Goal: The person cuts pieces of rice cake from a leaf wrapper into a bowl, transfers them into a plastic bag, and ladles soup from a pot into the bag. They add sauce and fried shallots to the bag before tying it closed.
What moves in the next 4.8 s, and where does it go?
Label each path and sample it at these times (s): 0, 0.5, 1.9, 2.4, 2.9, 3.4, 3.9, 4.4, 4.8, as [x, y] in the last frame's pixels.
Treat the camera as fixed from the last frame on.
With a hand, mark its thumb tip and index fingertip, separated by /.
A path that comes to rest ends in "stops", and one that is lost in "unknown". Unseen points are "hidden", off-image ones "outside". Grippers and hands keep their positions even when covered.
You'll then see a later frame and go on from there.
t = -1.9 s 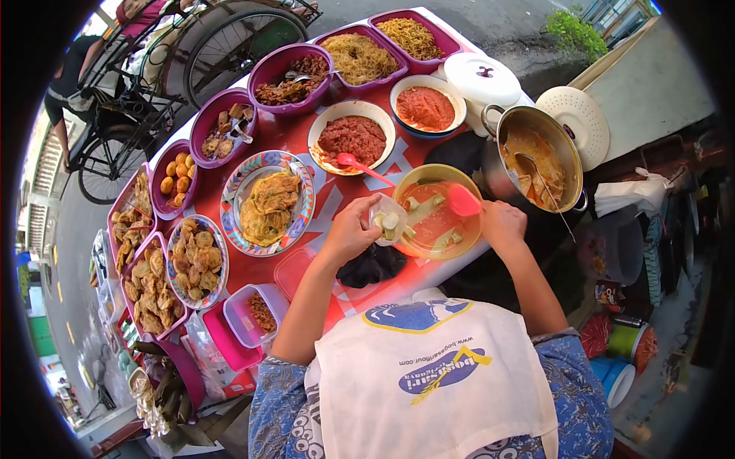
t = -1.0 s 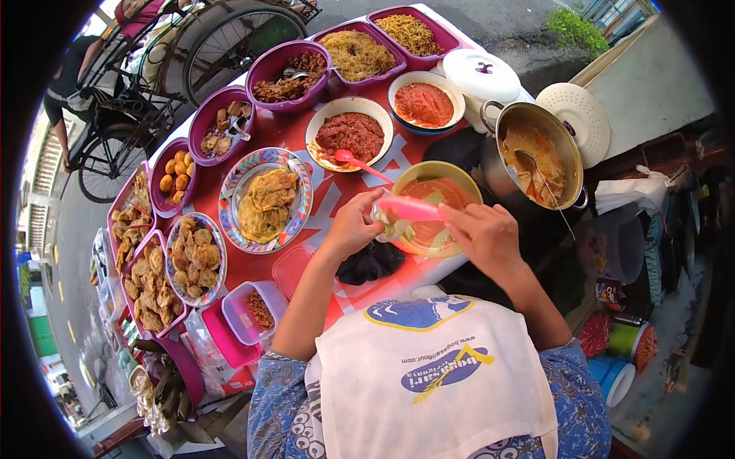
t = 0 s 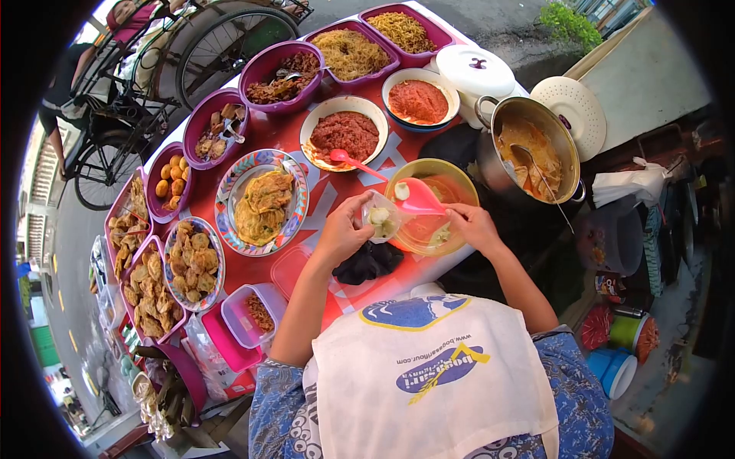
clear plastic bag: [380, 217] [379, 217] [377, 219] [376, 226] [389, 222] [459, 195] [499, 181] [503, 193] [503, 188]
large pink plastic spoon: [419, 200] [452, 196] [452, 203] [454, 192] [454, 192] [462, 194] [453, 188] [443, 182] [435, 177]
metal ladle with white handle: [541, 177] [541, 177] [541, 177] [541, 177] [541, 177] [541, 177] [541, 177] [543, 179] [561, 150]
yellow plastic bowl: [432, 208] [432, 208] [435, 219] [449, 197] stops
left hand: [370, 226]/[370, 193] [370, 227]/[370, 193] [368, 227]/[367, 192] [367, 234]/[364, 204] [372, 227]/[381, 191] [441, 198]/[453, 160] [482, 183]/[490, 156] [489, 194]/[500, 167] [490, 189]/[499, 164]
right hand: [449, 210]/[445, 202] [484, 205]/[479, 195] [471, 210]/[471, 197] [441, 235]/[447, 213] [414, 206]/[414, 178] [468, 201]/[475, 188] [520, 191]/[526, 192] [556, 208]/[551, 194] [574, 180]/[570, 169]

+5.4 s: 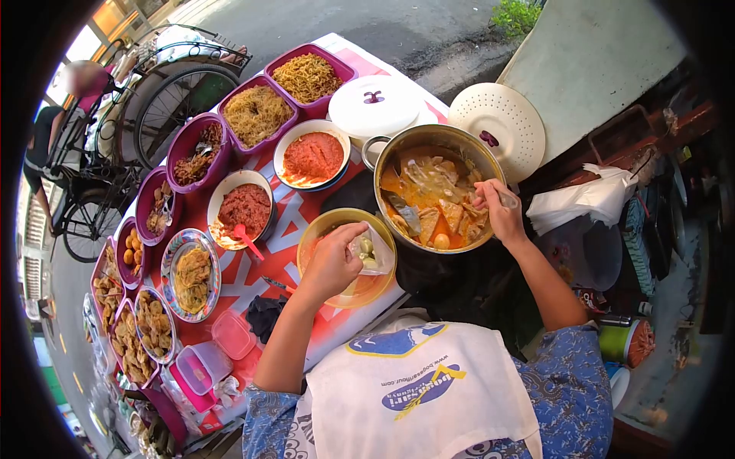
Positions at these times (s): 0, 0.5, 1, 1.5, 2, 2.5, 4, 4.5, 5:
clear plastic bag: [371, 250] [374, 243] [377, 239] [376, 238] [378, 239] [375, 239] [372, 235] [365, 238] [365, 235]
metal ladle with white handle: [479, 187] [475, 188] [474, 196] [473, 196] [452, 190] [464, 184] [457, 215] [405, 260] [443, 225]
left hand: [353, 254]/[364, 223] [358, 250]/[369, 219] [362, 242]/[367, 227] [364, 242]/[367, 225] [364, 242]/[368, 224] [360, 244]/[365, 226] [363, 235]/[361, 207] [362, 238]/[355, 207] [354, 238]/[351, 207]
right hand: [486, 180]/[478, 188] [485, 214]/[482, 207] [505, 186]/[491, 190] [512, 187]/[499, 192] [471, 185]/[460, 188] [504, 180]/[495, 182] [527, 211]/[511, 216] [421, 280]/[415, 279] [467, 270]/[463, 263]

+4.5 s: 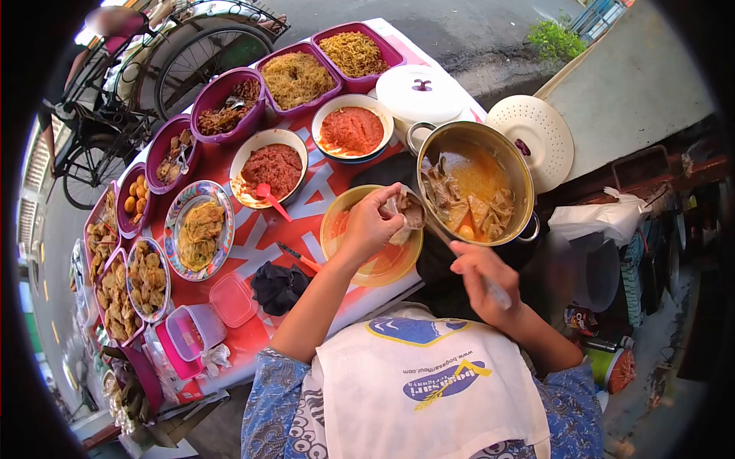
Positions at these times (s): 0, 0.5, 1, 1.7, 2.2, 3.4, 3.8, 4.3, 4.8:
metal ladle with white handle: [448, 241] [490, 212] [496, 199] [498, 196] [487, 201] [486, 192] [467, 190] [483, 188] [499, 197]
right hand: [467, 261]/[463, 258] [511, 257]/[511, 249] [512, 204]/[507, 202] [529, 197]/[516, 199] [513, 210]/[502, 209] [516, 186]/[504, 190] [484, 199]/[480, 198] [511, 181]/[499, 184] [546, 198]/[535, 200]

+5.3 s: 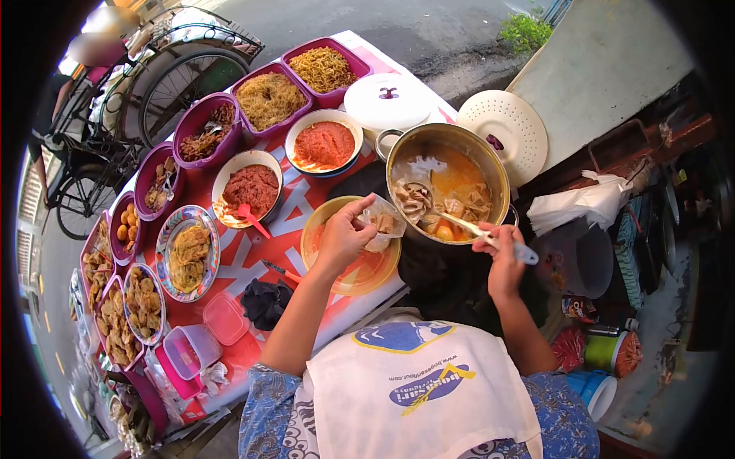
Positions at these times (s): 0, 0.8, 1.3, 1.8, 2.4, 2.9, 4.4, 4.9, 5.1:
metal ladle with white handle: [462, 224] [486, 199] [435, 197] [396, 254] [471, 205] [472, 199] [414, 235] [462, 197] [462, 195]
left hand: [372, 223]/[372, 194] [370, 219]/[373, 189] [366, 230]/[368, 195] [364, 230]/[358, 195] [380, 240]/[389, 203] [372, 228]/[372, 195] [361, 221]/[338, 179] [367, 227]/[369, 196] [369, 226]/[371, 196]
right hand: [507, 224]/[494, 229] [558, 180]/[546, 185] [473, 154]/[463, 168] [426, 302]/[417, 293] [491, 227]/[489, 220] [506, 187]/[495, 192] [442, 271]/[441, 268] [482, 210]/[480, 207] [480, 204]/[476, 200]

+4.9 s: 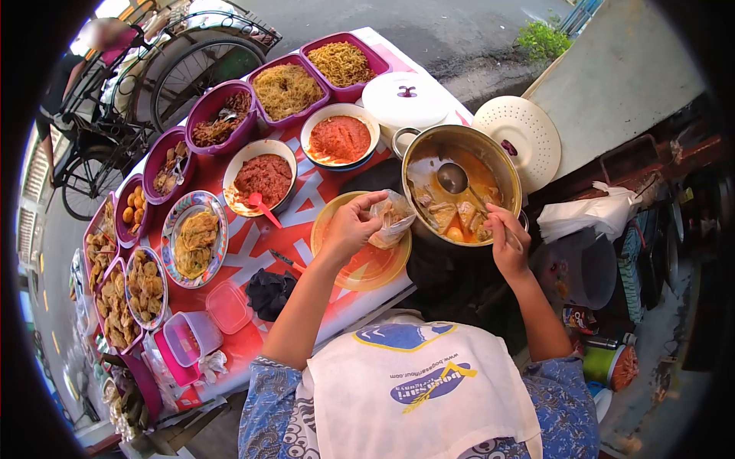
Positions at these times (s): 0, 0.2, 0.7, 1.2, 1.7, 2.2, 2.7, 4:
metal ladle with white handle: [477, 200] [476, 197] [476, 180] [498, 184] [483, 203] [487, 195] [489, 199] [453, 207]
left hand: [381, 223]/[384, 192] [382, 222]/[387, 193] [381, 221]/[385, 192] [381, 220]/[384, 191] [380, 219]/[384, 191] [382, 218]/[387, 190] [383, 218]/[387, 189] [380, 214]/[365, 172]
right hand: [495, 214]/[493, 210] [493, 208]/[490, 204] [476, 190]/[476, 184] [507, 213]/[505, 209] [511, 206]/[501, 208] [512, 212]/[507, 211] [524, 198]/[513, 202] [508, 216]/[496, 217]

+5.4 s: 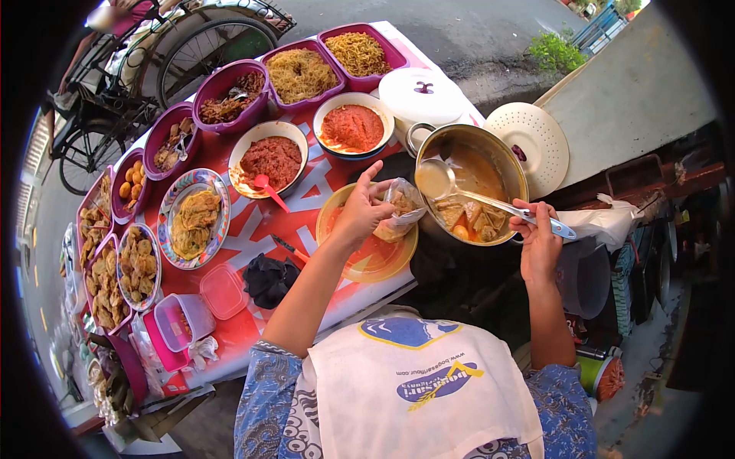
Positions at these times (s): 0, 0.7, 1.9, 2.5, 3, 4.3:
metal ladle with white handle: [488, 201] [496, 206] [454, 212] [498, 204] [497, 200] [509, 204]
right hand: [545, 200]/[533, 202] [513, 220]/[509, 217] [490, 251]/[486, 246] [522, 212]/[514, 210] [550, 203]/[538, 204] [547, 207]/[536, 208]

